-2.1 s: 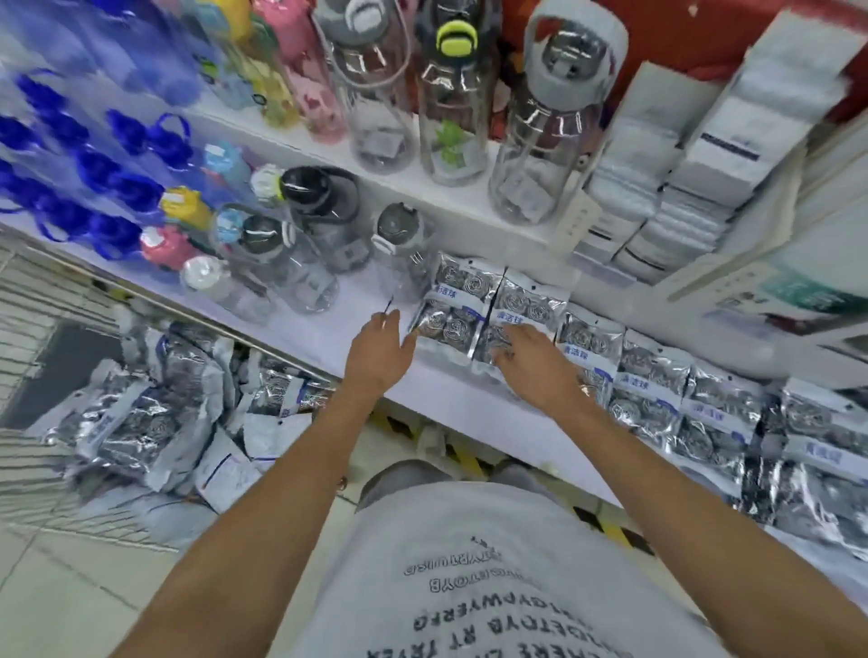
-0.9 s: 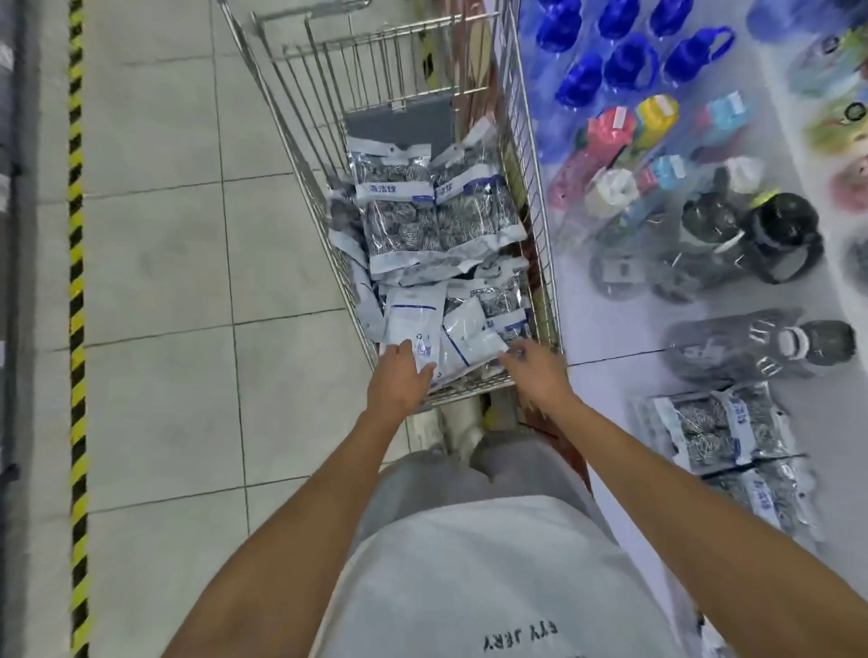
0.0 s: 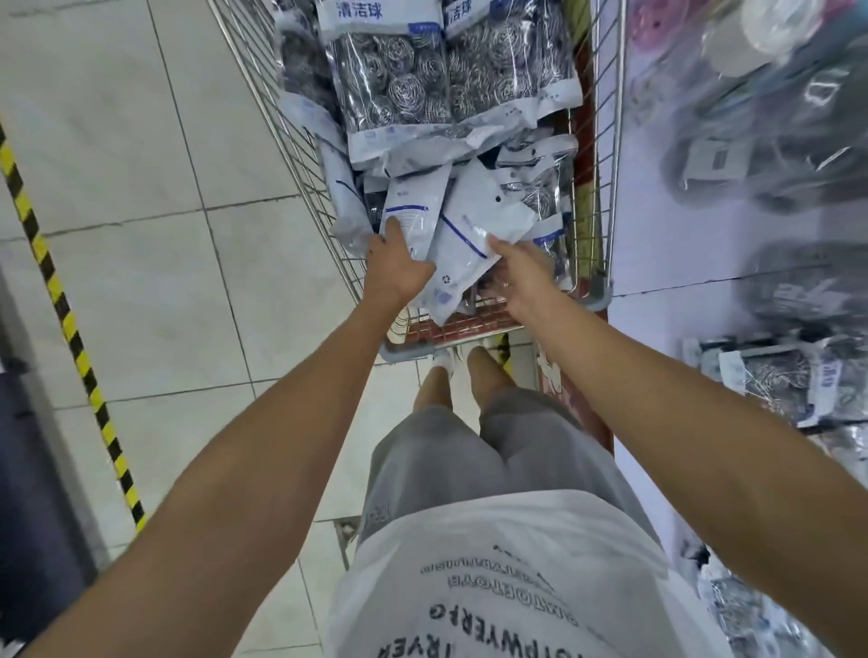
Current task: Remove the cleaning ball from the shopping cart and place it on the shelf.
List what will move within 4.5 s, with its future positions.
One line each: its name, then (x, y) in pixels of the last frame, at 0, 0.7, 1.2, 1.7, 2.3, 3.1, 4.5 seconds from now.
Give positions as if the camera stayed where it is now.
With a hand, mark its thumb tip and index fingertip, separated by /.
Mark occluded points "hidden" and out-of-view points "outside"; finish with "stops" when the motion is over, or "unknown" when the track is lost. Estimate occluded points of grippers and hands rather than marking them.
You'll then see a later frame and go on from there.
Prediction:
small pack of steel scourers: (414, 214) (431, 245) (424, 249) (429, 239) (605, 387) (694, 586) (771, 531)
small pack of steel scourers: (468, 237) (504, 209) (502, 212) (597, 253) (760, 597) outside (798, 632)
left hand: (431, 270)/(401, 230) (422, 283)/(420, 244) (432, 269)/(427, 250) (452, 292)/(444, 261) (646, 505)/(659, 471) outside (791, 565)/(811, 536)
right hand: (483, 245)/(492, 250) (494, 206)/(530, 192) (500, 218)/(541, 204) (601, 260)/(638, 245) (819, 646)/(772, 574) outside (819, 647)/(796, 641)

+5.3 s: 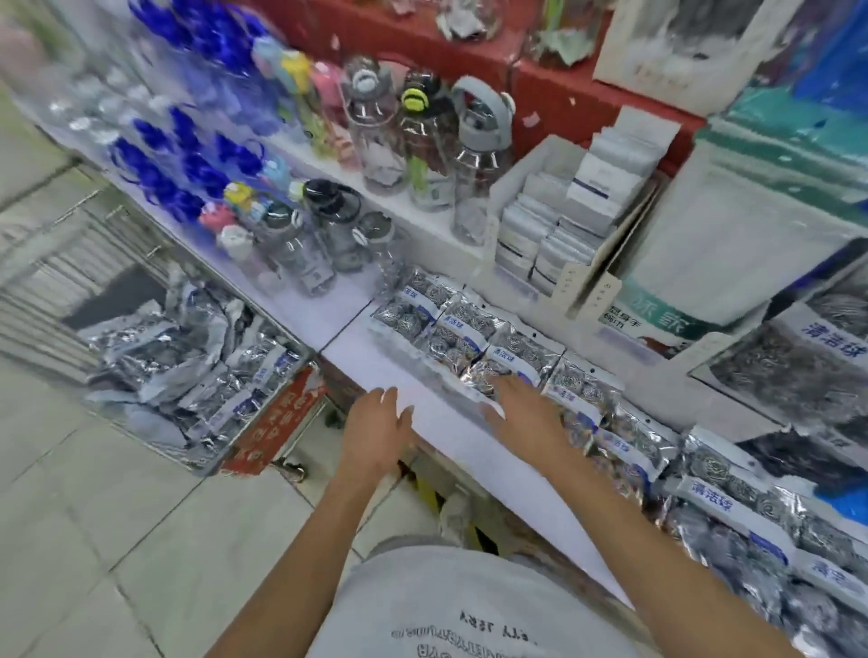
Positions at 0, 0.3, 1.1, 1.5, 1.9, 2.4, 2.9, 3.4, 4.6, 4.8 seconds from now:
small pack of steel scourers: (228, 411) (228, 411) (228, 411) (225, 409) (246, 420) (254, 420) (244, 413) (191, 413) (374, 476) (431, 516)
small pack of steel scourers: (269, 366) (269, 366) (269, 366) (264, 366) (287, 375) (291, 374) (283, 365) (256, 346) (503, 530) (559, 593)
left hand: (408, 408)/(393, 398) (306, 462)/(292, 451) (167, 449)/(159, 448) (192, 414)/(189, 420) (209, 421)/(200, 424) (226, 406)/(211, 424) (215, 399)/(211, 418) (163, 400)/(154, 396) (354, 508)/(364, 472) (421, 555)/(422, 521)
right hand: (486, 402)/(491, 380) (390, 431)/(394, 405) (212, 378)/(225, 364) (228, 356)/(244, 339) (252, 365)/(267, 343) (249, 370)/(264, 349) (236, 361)/(261, 345) (206, 336)/(223, 326) (475, 548)/(508, 536) (548, 621)/(579, 619)

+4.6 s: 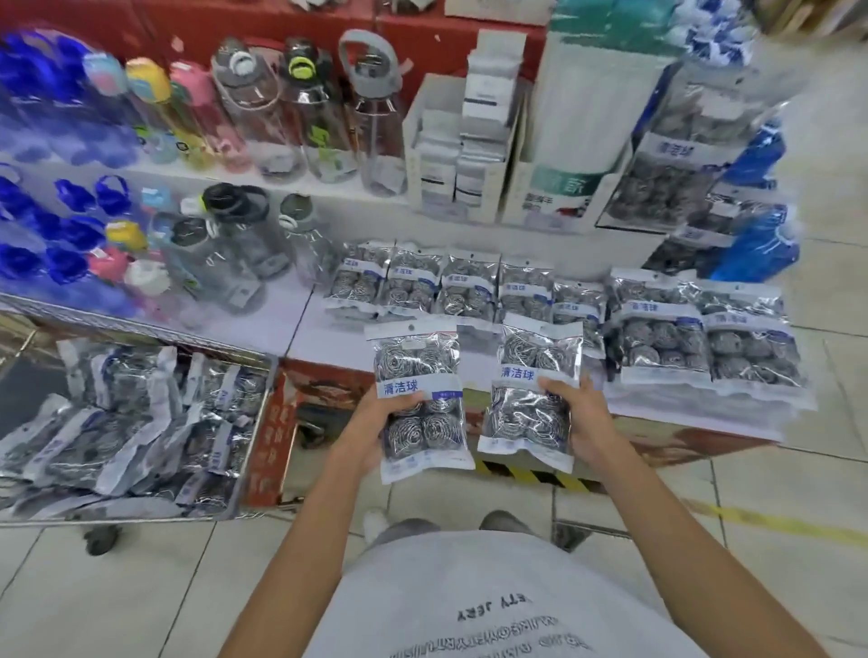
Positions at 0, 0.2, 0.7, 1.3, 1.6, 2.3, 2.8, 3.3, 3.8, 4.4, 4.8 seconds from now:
small pack of steel scourers: (419, 396) (486, 405) (533, 356) (530, 298) stops
small pack of steel scourers: (534, 391) (601, 414) (629, 369) (590, 319) (579, 313) (579, 309) (585, 305) stops
left hand: (431, 401)/(416, 386) (498, 412)/(481, 399) (548, 359)/(519, 340) (548, 290)/(503, 296) (544, 276)/(502, 281) (530, 283)/(506, 273) (493, 288)/(473, 286) (428, 373)/(403, 377) (291, 494)/(269, 501) (172, 464)/(198, 470) (146, 441)/(166, 449)
right hand: (534, 387)/(549, 371) (604, 409)/(621, 400) (638, 353)/(660, 353) (590, 298)/(616, 311) (581, 296)/(603, 304) (589, 299)/(604, 298) (569, 286)/(568, 279) (487, 334)/(471, 316) (351, 421)/(336, 402) (202, 389)/(207, 374) (188, 375)/(201, 363)

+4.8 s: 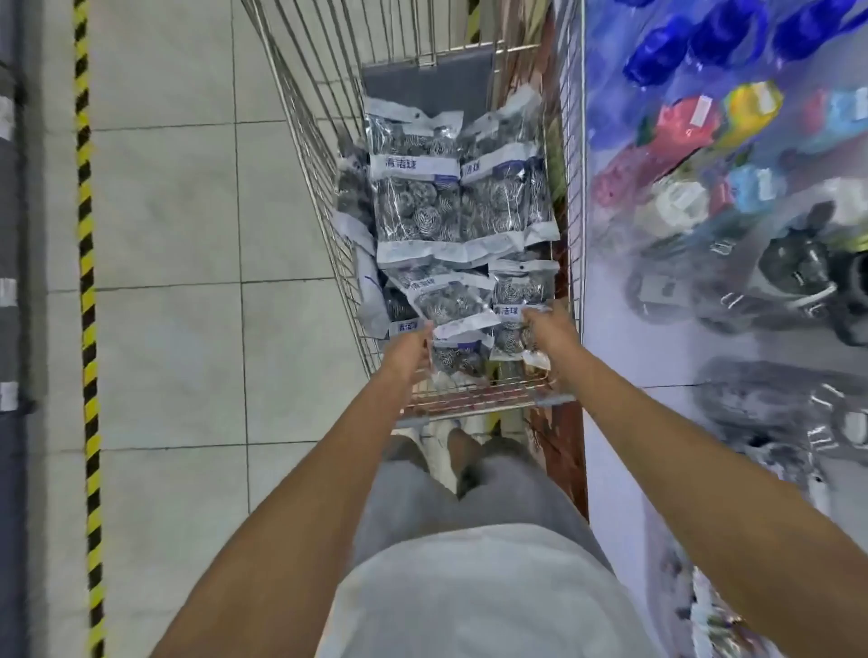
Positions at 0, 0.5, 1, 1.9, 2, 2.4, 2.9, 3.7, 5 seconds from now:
small pack of steel scourers: (448, 298) (441, 300) (427, 315) (426, 318) (426, 318) (423, 324) (418, 329) (504, 487) (767, 523)
small pack of steel scourers: (519, 312) (518, 310) (518, 313) (517, 314) (518, 315) (509, 313) (527, 321) (612, 605) (766, 615)
left hand: (434, 325)/(433, 338) (440, 307)/(432, 306) (423, 330)/(420, 317) (426, 330)/(421, 318) (426, 330)/(419, 319) (424, 339)/(418, 324) (410, 351)/(410, 324) (512, 514)/(515, 473) (795, 561)/(789, 502)
right hand: (524, 311)/(544, 303) (514, 307)/(539, 294) (512, 307)/(545, 294) (519, 320)/(532, 304) (513, 322)/(528, 309) (507, 321)/(528, 307) (534, 325)/(548, 309) outside outside/(798, 654)

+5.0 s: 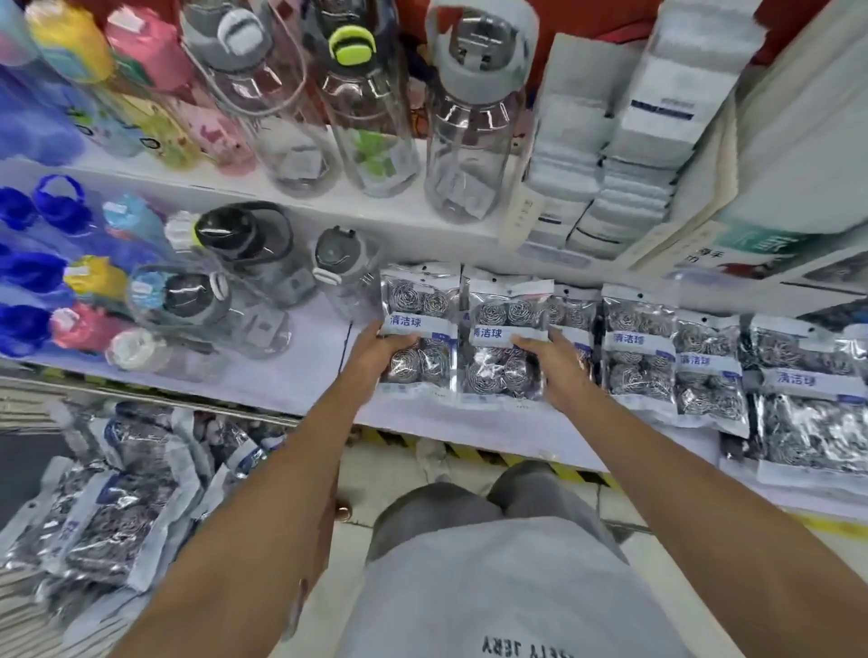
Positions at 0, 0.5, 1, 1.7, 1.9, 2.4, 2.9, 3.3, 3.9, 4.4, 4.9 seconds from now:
small pack of steel scourers: (419, 330) (419, 309) stops
small pack of steel scourers: (505, 339) (495, 321) stops
small pack of steel scourers: (164, 603) (164, 603) (164, 603) (164, 603) (164, 603) (164, 603) (164, 603) (164, 603) (147, 600) (166, 602) (177, 589)
small pack of steel scourers: (266, 486) (266, 486) (266, 486) (266, 486) (266, 486) (266, 486) (266, 486) (275, 501) (289, 496) (283, 500) (273, 462)
left hand: (422, 337)/(398, 315) (418, 310)/(395, 303) (415, 308)/(389, 303) (358, 430)/(332, 420) (325, 519)/(299, 509) outside (136, 639)/(120, 644) (163, 589)/(127, 616) (170, 586)/(133, 606) (175, 607)/(148, 625) (181, 604)/(159, 623)
right hand: (506, 338)/(526, 332) (498, 313)/(527, 312) (498, 319)/(523, 310) (451, 397)/(442, 360) (409, 455)/(398, 415) (296, 581)/(283, 549) (198, 551)/(212, 513) (231, 513)/(241, 472) (245, 507)/(251, 481) (231, 521)/(235, 471) (219, 482)/(225, 460)

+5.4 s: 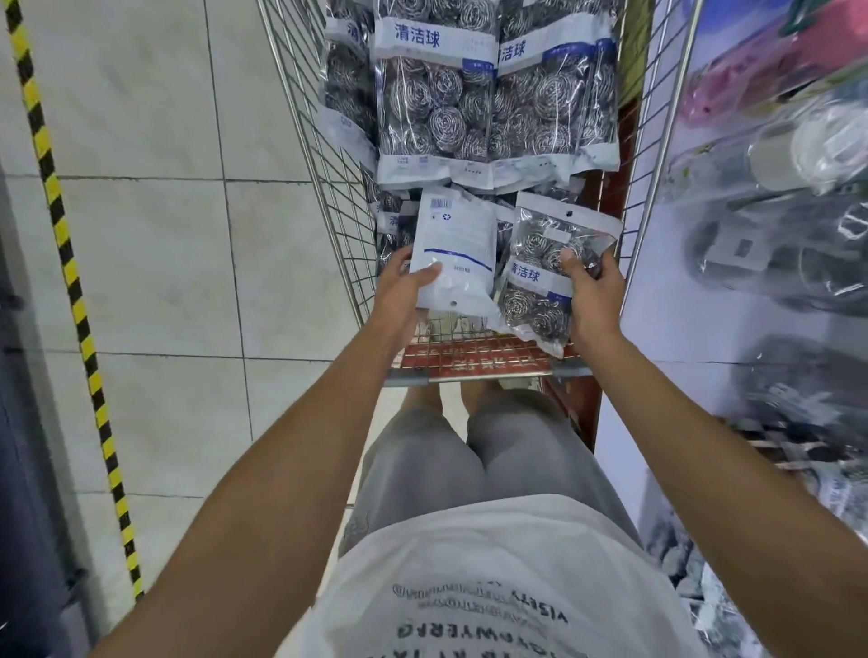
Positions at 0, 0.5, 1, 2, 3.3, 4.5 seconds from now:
small pack of steel scourers: (456, 254) (453, 240) (448, 185) (524, 282) (659, 599) (695, 535)
small pack of steel scourers: (549, 274) (551, 273) (556, 278) (620, 556) outside outside
left hand: (445, 276)/(423, 251) (404, 276)/(421, 239) (437, 194)/(428, 203) (550, 385)/(527, 331) outside outside/(787, 647)
right hand: (560, 250)/(578, 237) (568, 250)/(582, 242) (580, 254)/(590, 249) (651, 616)/(634, 560) outside outside

